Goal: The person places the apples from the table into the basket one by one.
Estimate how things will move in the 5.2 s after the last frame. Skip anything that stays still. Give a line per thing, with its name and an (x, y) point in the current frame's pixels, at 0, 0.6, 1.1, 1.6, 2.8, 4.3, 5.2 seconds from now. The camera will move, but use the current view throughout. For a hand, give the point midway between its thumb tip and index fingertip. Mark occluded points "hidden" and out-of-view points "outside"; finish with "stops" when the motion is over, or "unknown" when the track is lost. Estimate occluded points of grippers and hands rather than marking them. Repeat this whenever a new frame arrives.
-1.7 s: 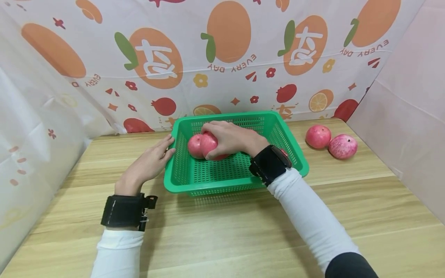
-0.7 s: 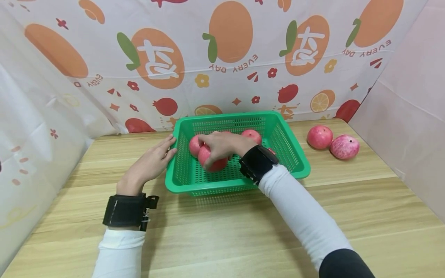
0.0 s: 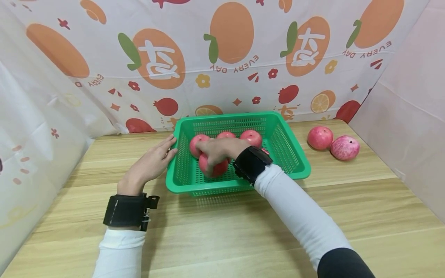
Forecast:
red apple: (213, 163) (215, 168) (215, 169) (209, 174) (204, 176) stops
right hand: (190, 167) (191, 172) (190, 172) (192, 173) (190, 174) (208, 152) (227, 149)

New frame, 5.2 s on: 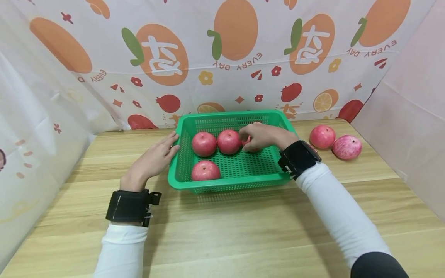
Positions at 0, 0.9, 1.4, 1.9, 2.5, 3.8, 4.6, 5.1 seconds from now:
right hand: (230, 147) (243, 143) (249, 141) (256, 135) (265, 133) (282, 128) (292, 127) (302, 129)

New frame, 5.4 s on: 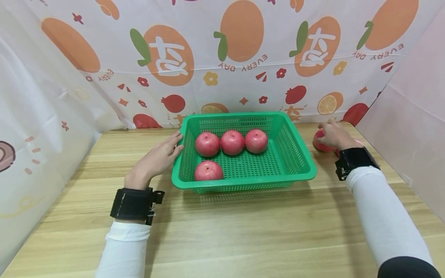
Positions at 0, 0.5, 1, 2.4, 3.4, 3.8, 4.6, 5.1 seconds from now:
red apple: (325, 141) (324, 141) (318, 145) (315, 148) (315, 124) (312, 113) (301, 115) (294, 114)
right hand: (308, 134) (310, 138) (305, 141) (299, 147) (300, 122) (297, 112) (287, 112) (279, 112)

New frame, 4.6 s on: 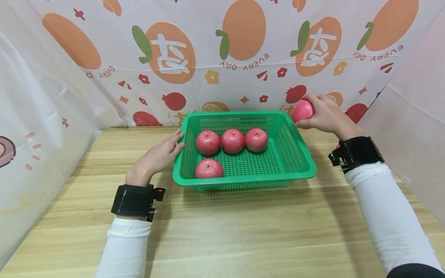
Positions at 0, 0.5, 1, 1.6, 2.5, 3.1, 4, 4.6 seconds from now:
red apple: (304, 113) (297, 113) (290, 113) (283, 116) (269, 123) (261, 129) (253, 137) (248, 142)
right hand: (288, 111) (280, 111) (273, 110) (265, 115) (252, 124) (244, 131) (234, 139) (229, 143)

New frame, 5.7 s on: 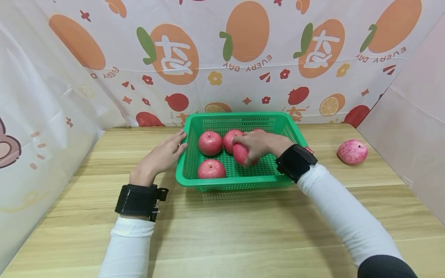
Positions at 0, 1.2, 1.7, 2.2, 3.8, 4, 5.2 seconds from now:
red apple: (245, 153) (242, 166) (237, 168) stops
right hand: (227, 157) (227, 165) (224, 166) (225, 169) (234, 152) (236, 151) (249, 139)

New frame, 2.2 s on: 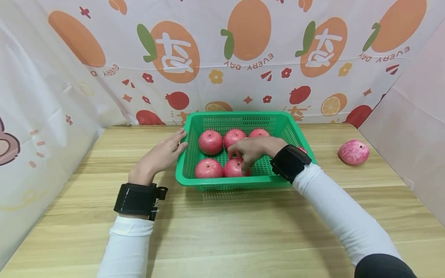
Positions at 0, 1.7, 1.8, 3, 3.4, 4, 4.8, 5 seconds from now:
right hand: (225, 168) (234, 151) (236, 151) (250, 139) (253, 139) (256, 139) (264, 141) (266, 141)

